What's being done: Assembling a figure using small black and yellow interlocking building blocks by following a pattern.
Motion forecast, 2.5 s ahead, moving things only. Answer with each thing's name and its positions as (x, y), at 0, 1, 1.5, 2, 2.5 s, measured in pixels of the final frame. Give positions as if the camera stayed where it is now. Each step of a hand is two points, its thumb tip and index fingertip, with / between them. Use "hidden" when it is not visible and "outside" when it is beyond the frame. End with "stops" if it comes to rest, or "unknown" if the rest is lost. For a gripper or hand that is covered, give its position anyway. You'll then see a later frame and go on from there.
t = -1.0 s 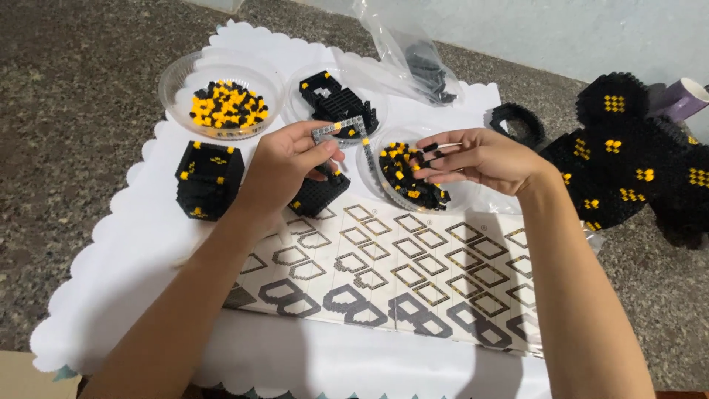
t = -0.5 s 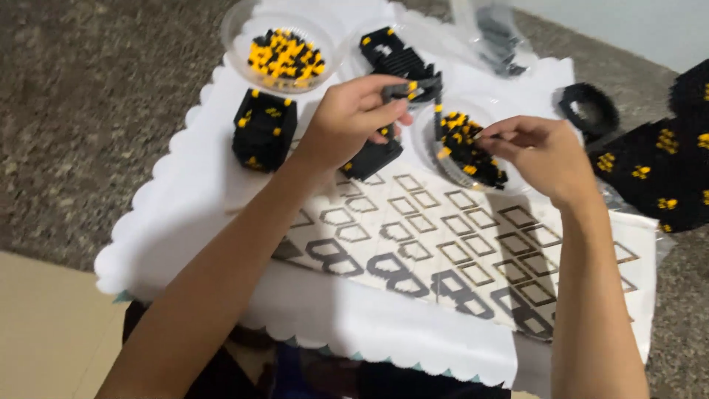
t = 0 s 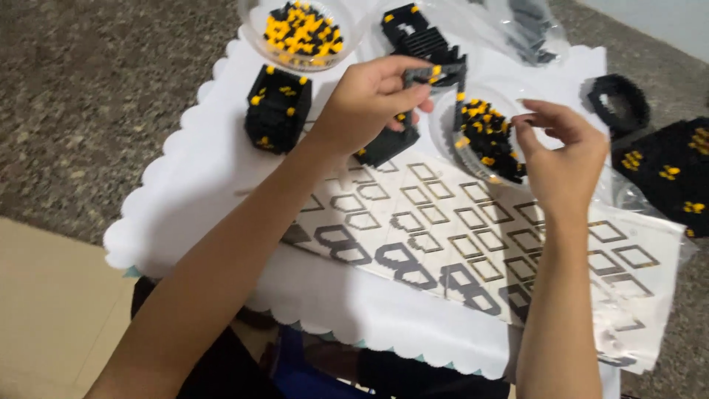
black and yellow block frame: (439, 75) (446, 52) (454, 45) (464, 43) (468, 45)
small black block piece: (517, 120) (482, 112) (455, 129) stops
left hand: (423, 89)/(431, 67) (436, 104)/(436, 50) (445, 106)/(443, 67) (451, 109)/(448, 85) (456, 114)/(451, 90)
right hand: (521, 120)/(524, 103) (481, 127)/(486, 108) (456, 139)/(463, 128) (458, 136)/(467, 119) (458, 136)/(478, 115)

